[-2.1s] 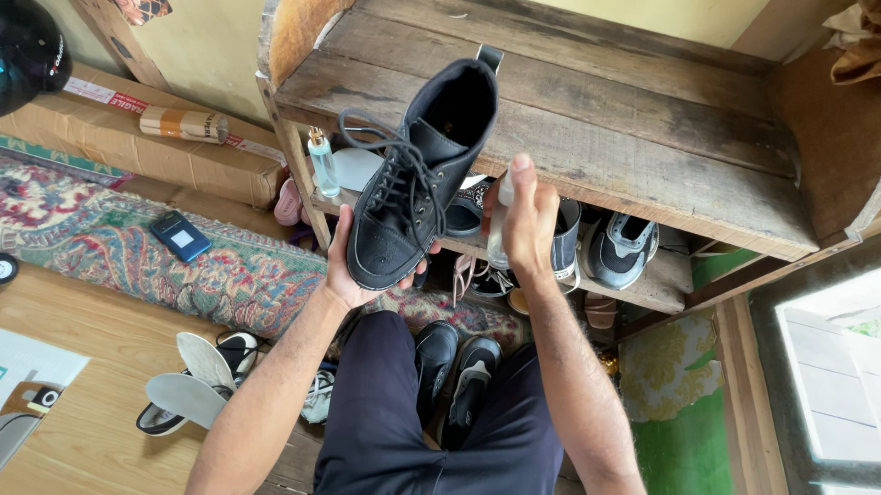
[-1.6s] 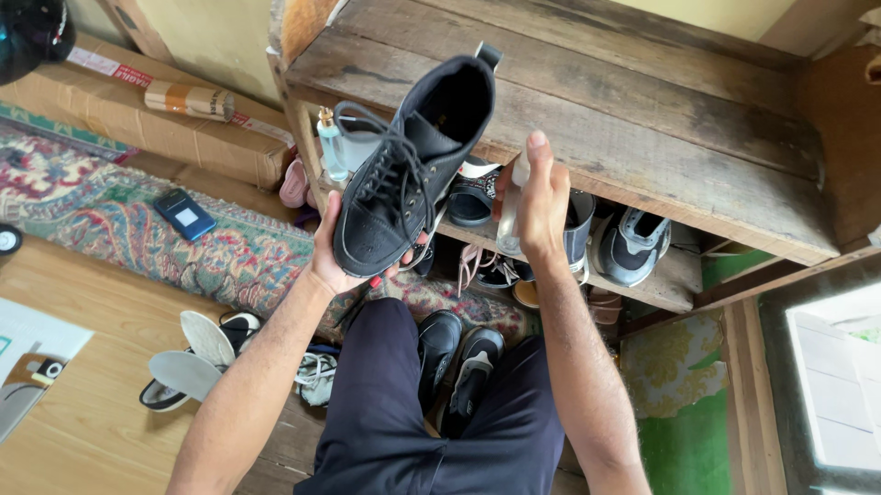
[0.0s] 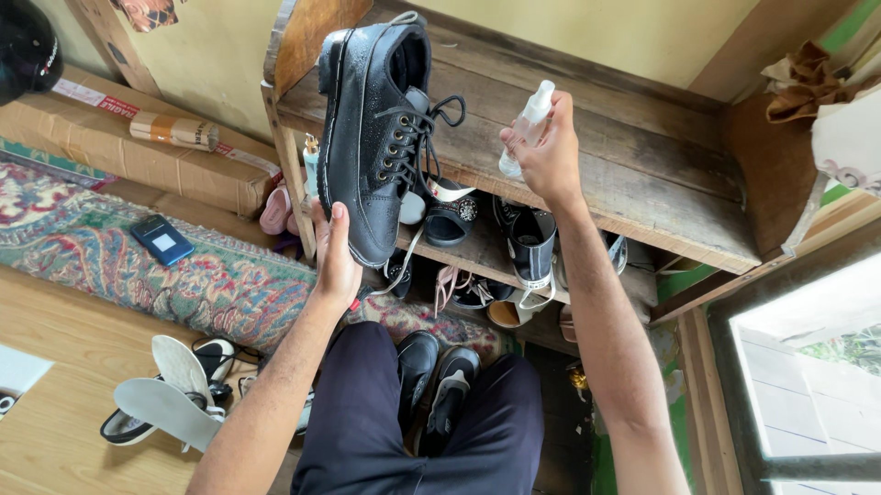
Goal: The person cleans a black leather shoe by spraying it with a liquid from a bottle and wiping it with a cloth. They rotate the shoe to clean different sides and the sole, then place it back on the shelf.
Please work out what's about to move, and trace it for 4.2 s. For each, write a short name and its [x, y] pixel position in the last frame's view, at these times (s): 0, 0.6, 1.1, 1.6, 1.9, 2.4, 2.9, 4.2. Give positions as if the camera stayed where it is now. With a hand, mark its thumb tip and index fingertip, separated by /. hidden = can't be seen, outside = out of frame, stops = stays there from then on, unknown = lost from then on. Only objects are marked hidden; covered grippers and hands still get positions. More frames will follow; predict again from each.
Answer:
black leather lace-up shoe: [374, 138] [370, 142] [304, 187] [174, 284] [138, 312] [157, 306] [171, 294] [317, 219]
dark blue cloth: hidden hidden hidden [280, 364] [280, 364] [277, 366] [273, 369] [321, 230]
left hand: [334, 207]/[334, 180] [331, 209]/[321, 188] [285, 241]/[280, 227] [160, 322]/[158, 306] [134, 343]/[121, 331] [159, 351]/[148, 348] [181, 347]/[169, 351] [320, 296]/[290, 280]
right hand: [507, 134]/[536, 104] [516, 147]/[566, 104] [398, 206]/[413, 179] [293, 322]/[293, 312] [283, 359]/[268, 348] [296, 369]/[290, 365] [273, 376]/[272, 364] [336, 239]/[323, 213]

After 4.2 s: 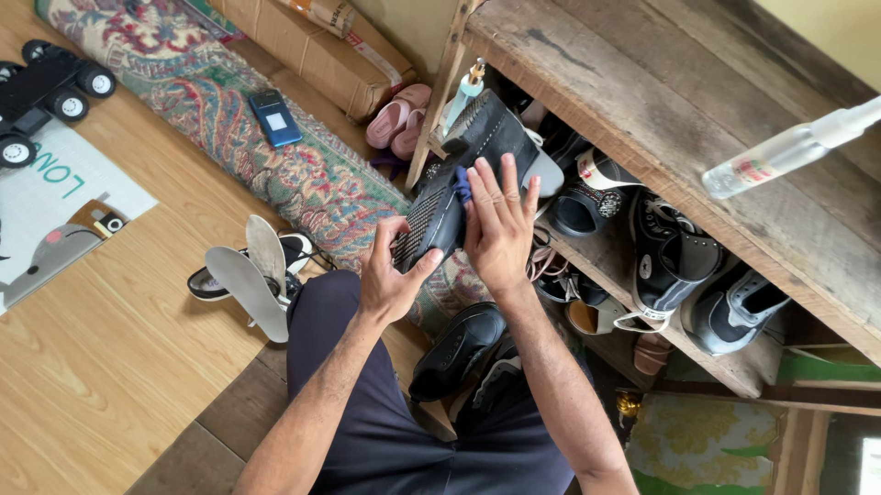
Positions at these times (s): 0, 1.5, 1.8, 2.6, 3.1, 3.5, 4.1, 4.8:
black leather lace-up shoe: [461, 172] [490, 235] [500, 236] [539, 164] [539, 174] [515, 195] [488, 147] [473, 129]
dark blue cloth: [464, 186] [547, 180] [572, 160] [475, 226] [484, 234] [575, 172] [463, 251] [474, 246]
left hand: [438, 254]/[409, 224] [443, 286]/[420, 239] [447, 288]/[427, 241] [437, 282]/[451, 195] [462, 286]/[462, 198] [465, 283]/[456, 201] [420, 220]/[432, 189] [421, 210]/[480, 218]
right hand: [473, 200]/[473, 169] [567, 190]/[558, 170] [593, 175]/[590, 155] [461, 274]/[451, 256] [493, 262]/[478, 249] [573, 205]/[564, 186] [462, 280]/[459, 263] [474, 272]/[470, 254]

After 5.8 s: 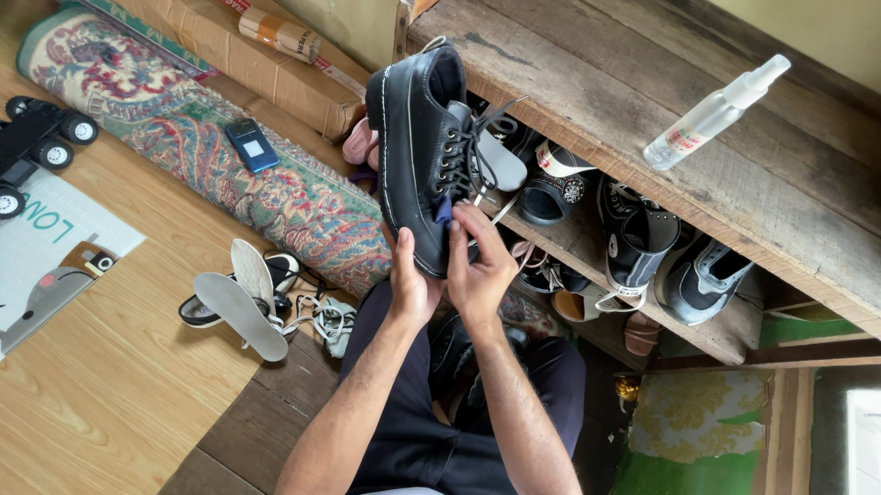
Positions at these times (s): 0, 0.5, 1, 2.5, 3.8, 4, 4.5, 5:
black leather lace-up shoe: [424, 151] [437, 152] [442, 164] [406, 182] [397, 239] [398, 239] [406, 238] [396, 189]
dark blue cloth: [445, 212] [456, 231] [471, 217] [406, 240] [447, 169] [461, 157] [478, 158] [410, 238]
left hand: [399, 231]/[416, 209] [386, 221]/[442, 210] [408, 229]/[413, 192] [355, 224]/[383, 224] [361, 264]/[380, 235] [356, 269]/[381, 236] [365, 265]/[387, 238] [343, 238]/[370, 231]
right hand: [457, 223]/[457, 210] [463, 246]/[463, 229] [483, 226]/[482, 210] [419, 267]/[400, 254] [462, 194]/[445, 184] [472, 180]/[461, 165] [483, 184]/[478, 161] [412, 264]/[401, 250]

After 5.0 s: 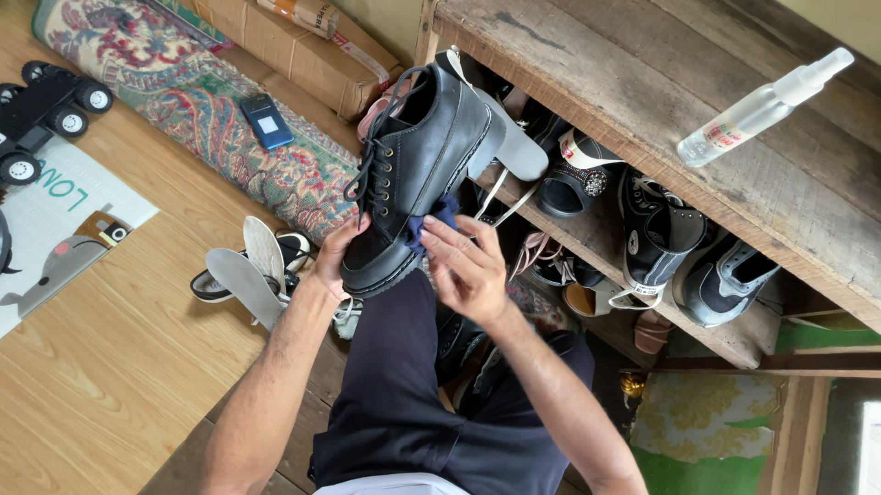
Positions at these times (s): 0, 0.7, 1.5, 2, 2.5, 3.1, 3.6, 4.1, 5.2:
black leather lace-up shoe: [420, 172] [418, 190] [428, 131] [419, 131] [444, 165] [425, 214] [428, 168] [421, 143] outside
dark blue cloth: [434, 221] [484, 151] [388, 270] [368, 300] [472, 206] [511, 153] [489, 175] [471, 192] [573, 175]
left hand: [363, 218]/[390, 213] [372, 227]/[405, 230] [383, 195]/[438, 205] [397, 201]/[418, 197] [430, 259]/[417, 202] [379, 294]/[396, 232] [388, 253]/[421, 220] [397, 218]/[432, 204] [564, 64]/outside
right hand: [434, 249]/[424, 233] [492, 167]/[487, 146] [403, 288]/[388, 274] [400, 312]/[383, 301] [477, 218]/[462, 207] [521, 159]/[512, 146] [471, 192]/[465, 178] [470, 201]/[458, 192] [593, 160]/[580, 149]

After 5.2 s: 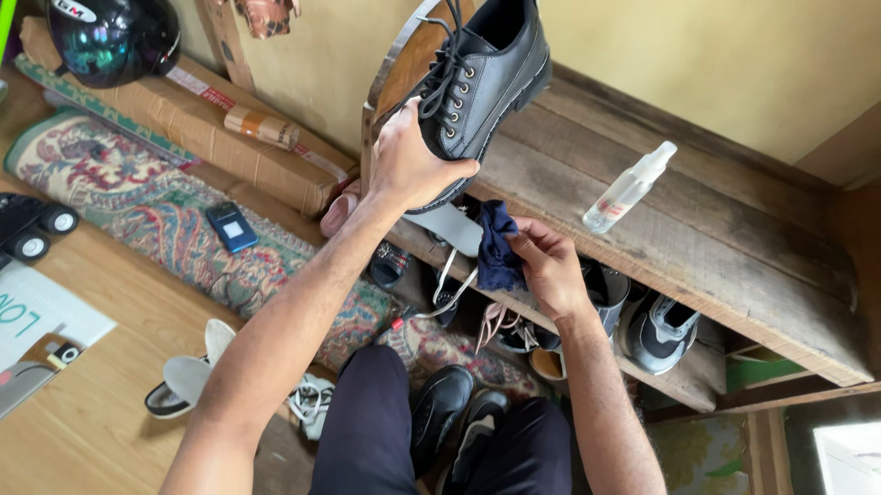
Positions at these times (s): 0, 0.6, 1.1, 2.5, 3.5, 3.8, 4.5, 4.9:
black leather lace-up shoe: [482, 83] [469, 64] [464, 68] [443, 82] [448, 82] [449, 80] [447, 88] [447, 89]
dark blue cloth: [498, 247] [510, 203] [507, 190] [478, 99] [503, 83] [511, 78] [488, 82] [494, 83]
left hand: [473, 162]/[412, 92] [466, 126]/[424, 65] [471, 122]/[429, 57] [455, 27]/[492, 18] [442, 48]/[448, 35] [442, 37]/[454, 16] [447, 49]/[445, 47] [449, 78]/[442, 82]
right hand: [512, 234]/[500, 225] [523, 190]/[511, 183] [520, 177]/[509, 169] [474, 62]/[484, 78] [493, 56]/[503, 56] [500, 44]/[509, 47] [478, 57]/[482, 49] [479, 54]/[479, 49]

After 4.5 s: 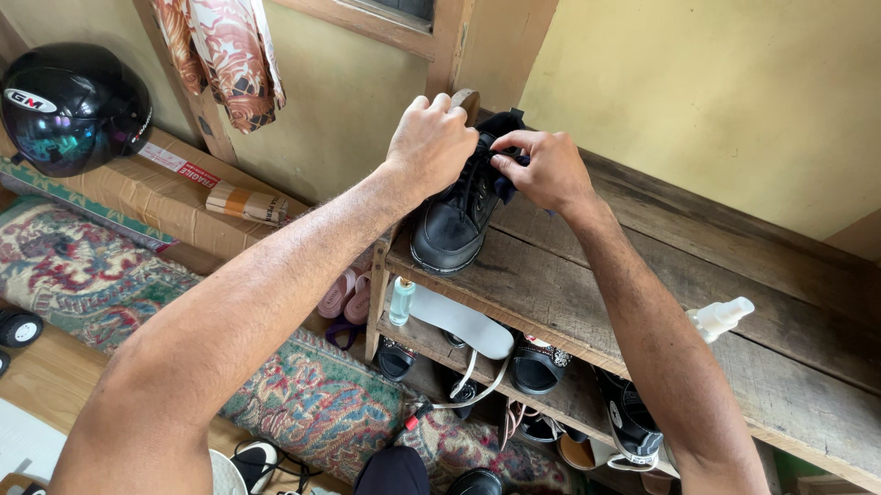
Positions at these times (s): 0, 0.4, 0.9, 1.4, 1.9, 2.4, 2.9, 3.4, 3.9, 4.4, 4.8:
dark blue cloth: [507, 187] [512, 186] [531, 177] [528, 219] [535, 222] [532, 244] [543, 254] [529, 255] [527, 284] [555, 320] [581, 354]
left hand: [454, 150]/[452, 147] [462, 187]/[453, 191] [458, 146]/[449, 144] [466, 150]/[472, 143] [455, 157]/[451, 153] [465, 181]/[436, 178] [440, 167]/[429, 176] [440, 308]/[428, 283] [431, 365]/[437, 320] [479, 422]/[479, 375] [511, 429]/[507, 390]
right hand: [493, 162]/[496, 150] [493, 156]/[492, 149] [515, 136]/[509, 136] [493, 190]/[497, 194] [511, 193]/[513, 185] [506, 214]/[506, 202] [510, 220]/[519, 214] [502, 251]/[516, 228] [524, 315]/[530, 262] [601, 423]/[605, 372] [673, 483]/[670, 429]

